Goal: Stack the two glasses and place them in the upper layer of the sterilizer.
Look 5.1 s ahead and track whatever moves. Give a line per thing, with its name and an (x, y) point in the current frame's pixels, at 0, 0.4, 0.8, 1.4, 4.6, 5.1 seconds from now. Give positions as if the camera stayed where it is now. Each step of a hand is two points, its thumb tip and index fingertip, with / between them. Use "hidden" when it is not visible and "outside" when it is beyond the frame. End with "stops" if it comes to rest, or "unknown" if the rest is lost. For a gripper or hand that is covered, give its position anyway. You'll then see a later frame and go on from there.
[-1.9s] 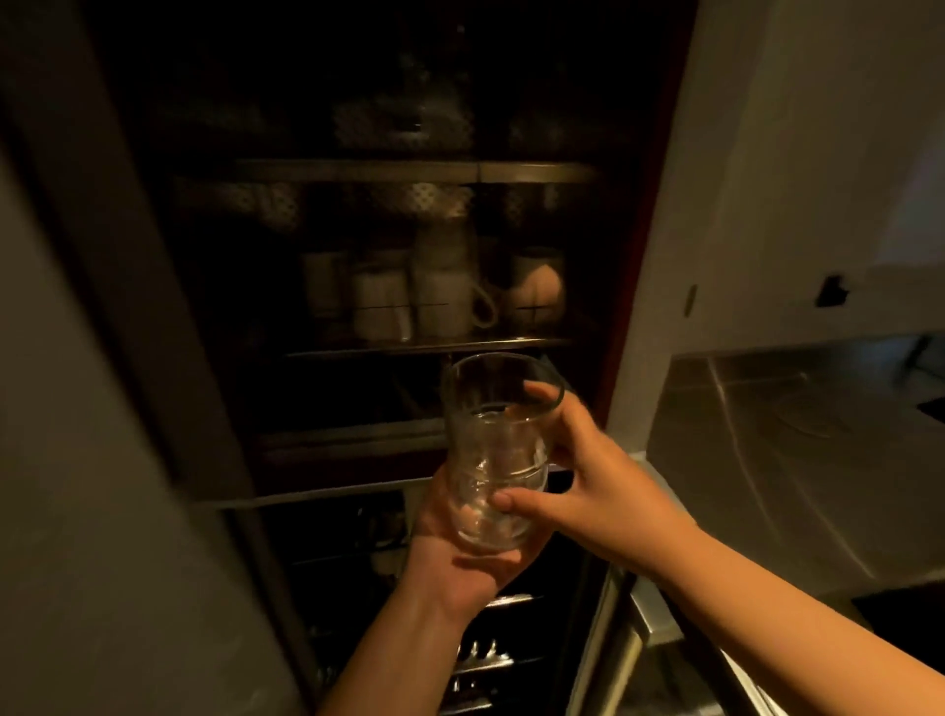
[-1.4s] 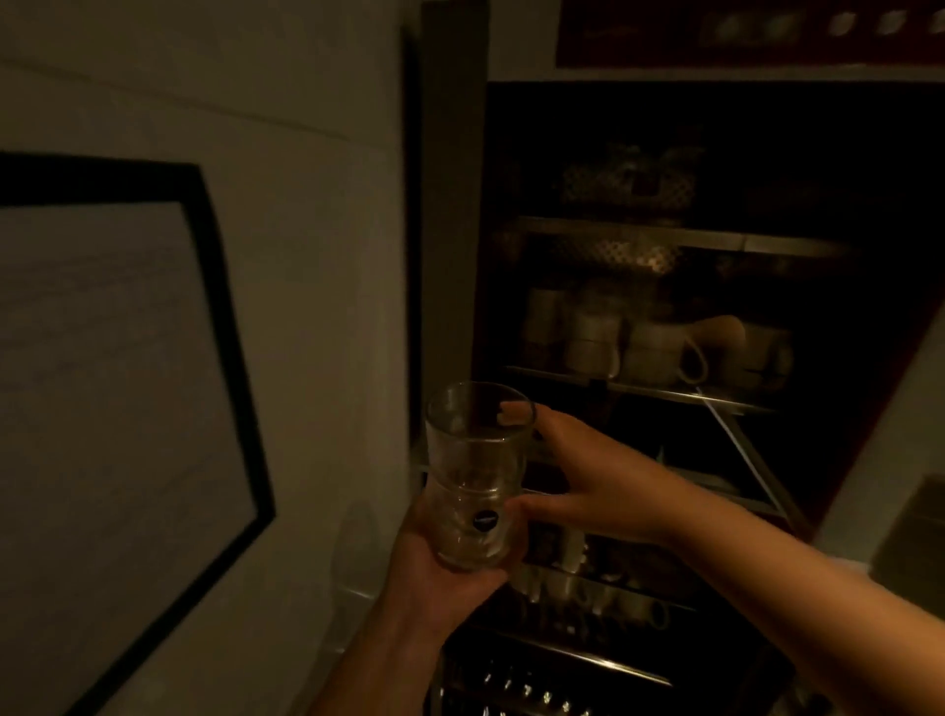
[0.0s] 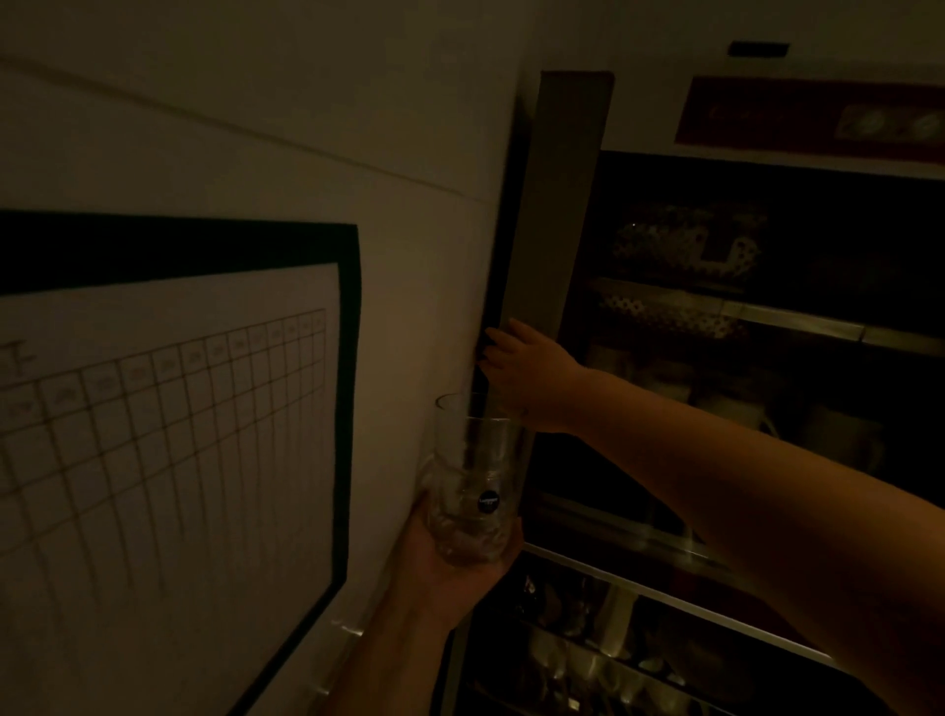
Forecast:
tall clear glass: (474, 452) (474, 455) (468, 462) (453, 491) hidden hidden
short clear glass with a dark round sticker: (471, 517) (470, 522) (463, 531) (446, 571) hidden hidden
sterilizer glass door with red control panel: (746, 347) (751, 348) (746, 343) (784, 363) hidden hidden
left hand: (458, 483)/(488, 481) (447, 486)/(485, 487) (446, 497)/(481, 504) (429, 529)/(469, 536) unknown
right hand: (496, 404)/(473, 353) (503, 407)/(478, 357) (503, 407)/(478, 359) (497, 432)/(458, 389) outside unknown

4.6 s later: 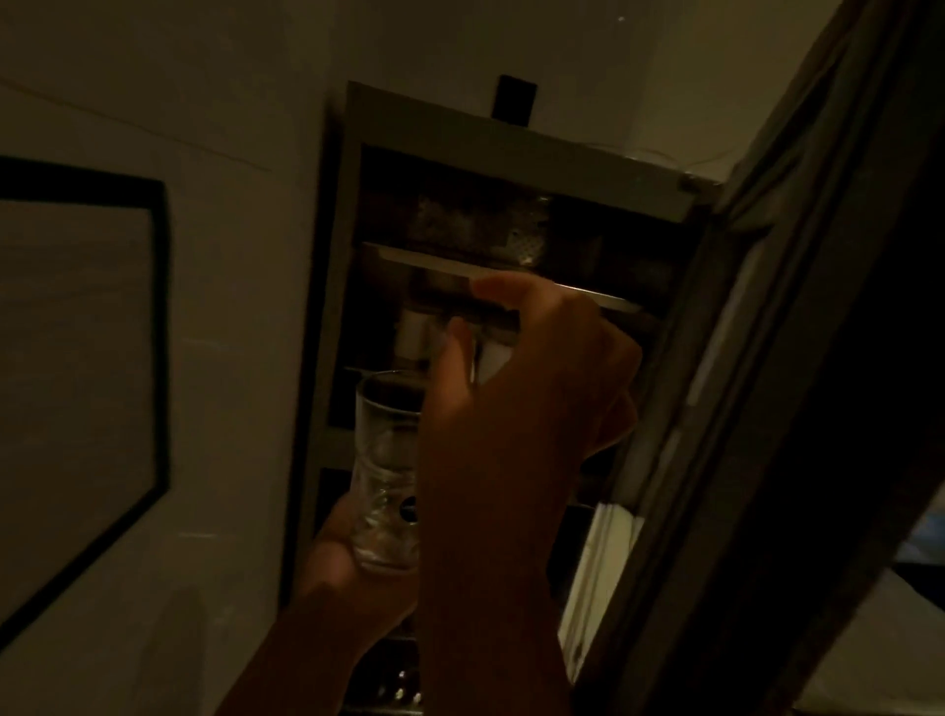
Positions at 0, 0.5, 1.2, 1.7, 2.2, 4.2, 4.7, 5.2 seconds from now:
tall clear glass: hidden hidden (817, 491) (750, 432) (619, 372) (598, 262) (604, 267) (598, 261)
short clear glass with a dark round sticker: hidden hidden (807, 553) (720, 489) (592, 425) hidden hidden (456, 216)
sterilizer glass door with red control panel: (768, 376) (928, 444) outside (660, 302) stops
right hand: (452, 316)/(476, 275) (654, 382)/(690, 353) (902, 470)/outside (724, 433)/(767, 412) (591, 392)/(638, 356) (577, 273)/(625, 247) stops

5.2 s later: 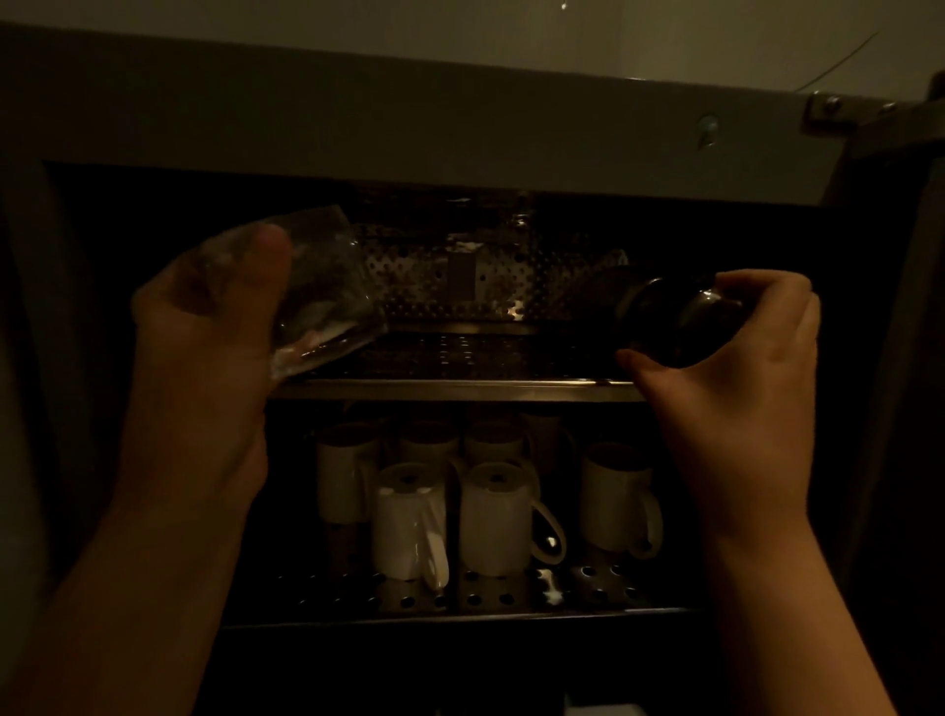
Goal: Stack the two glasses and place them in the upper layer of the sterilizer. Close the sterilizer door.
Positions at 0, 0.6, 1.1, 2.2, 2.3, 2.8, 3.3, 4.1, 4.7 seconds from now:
tall clear glass: (664, 317) (646, 301) (486, 287) (402, 299) stops
short clear glass with a dark round sticker: (303, 292) (334, 286) (299, 293) (278, 304) (259, 313) stops
left hand: (266, 230)/(259, 236) (396, 297)/(302, 203) (330, 325)/(295, 263) (326, 324)/(307, 277) (305, 312)/(277, 266) (302, 392)/(292, 358) (329, 431)/(291, 350) unknown
right hand: (626, 349)/(721, 282) (599, 335)/(672, 242) (456, 314)/(508, 233) (375, 292)/(407, 244) (378, 307)/(417, 238) (351, 409)/(375, 349) (401, 432)/(419, 352) unknown

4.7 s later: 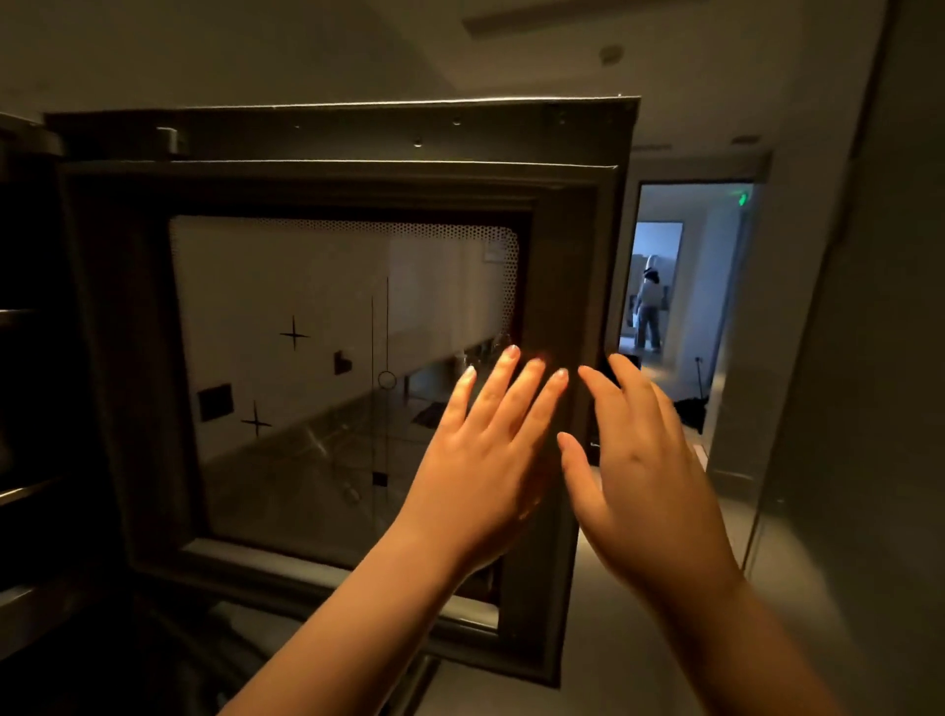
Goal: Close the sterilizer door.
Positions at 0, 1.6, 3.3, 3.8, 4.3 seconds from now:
sterilizer glass door with red control panel: (354, 376) (361, 387) hidden hidden outside
left hand: (551, 457)/(550, 372) (614, 429)/(619, 339) unknown
right hand: (558, 438)/(578, 365) (609, 408)/(614, 372) unknown

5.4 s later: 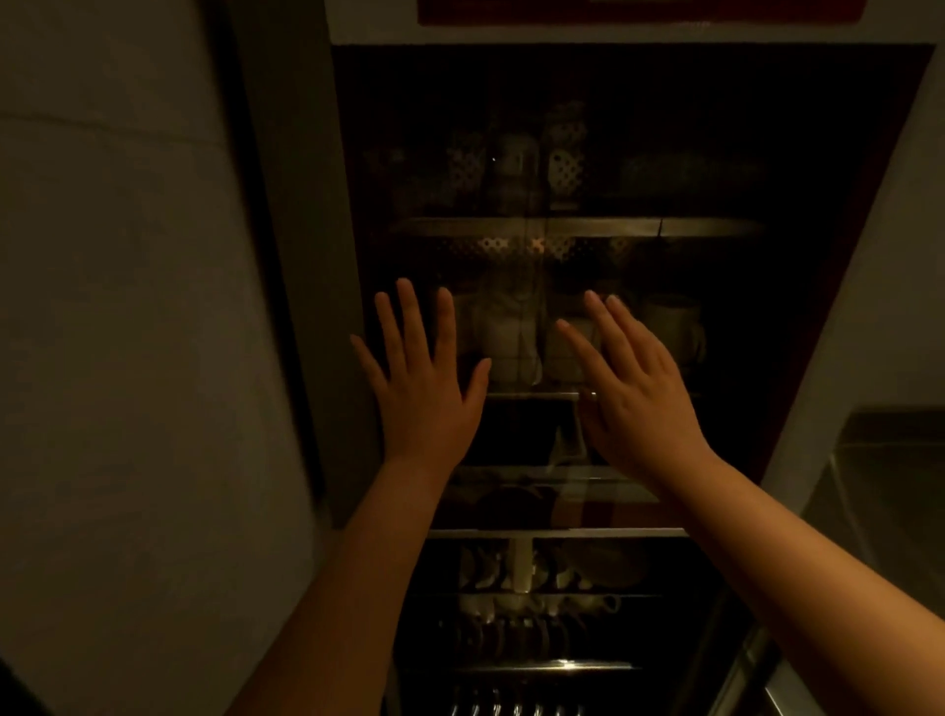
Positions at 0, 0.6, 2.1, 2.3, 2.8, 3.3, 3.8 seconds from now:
sterilizer glass door with red control panel: (591, 266) (558, 385) stops
sterilizer glass door with silver recessed handle: (768, 689) (768, 689) outside outside outside (582, 699) (586, 681)
left hand: (485, 358)/(437, 291) (638, 563)/(599, 480) outside outside (562, 677)/(543, 598) (527, 636)/(507, 564) (516, 620)/(504, 549)
right hand: (584, 398)/(568, 322) (855, 694)/(815, 577) outside outside/(683, 715) (566, 697)/(573, 598) (572, 654)/(545, 570) (557, 623)/(541, 550)

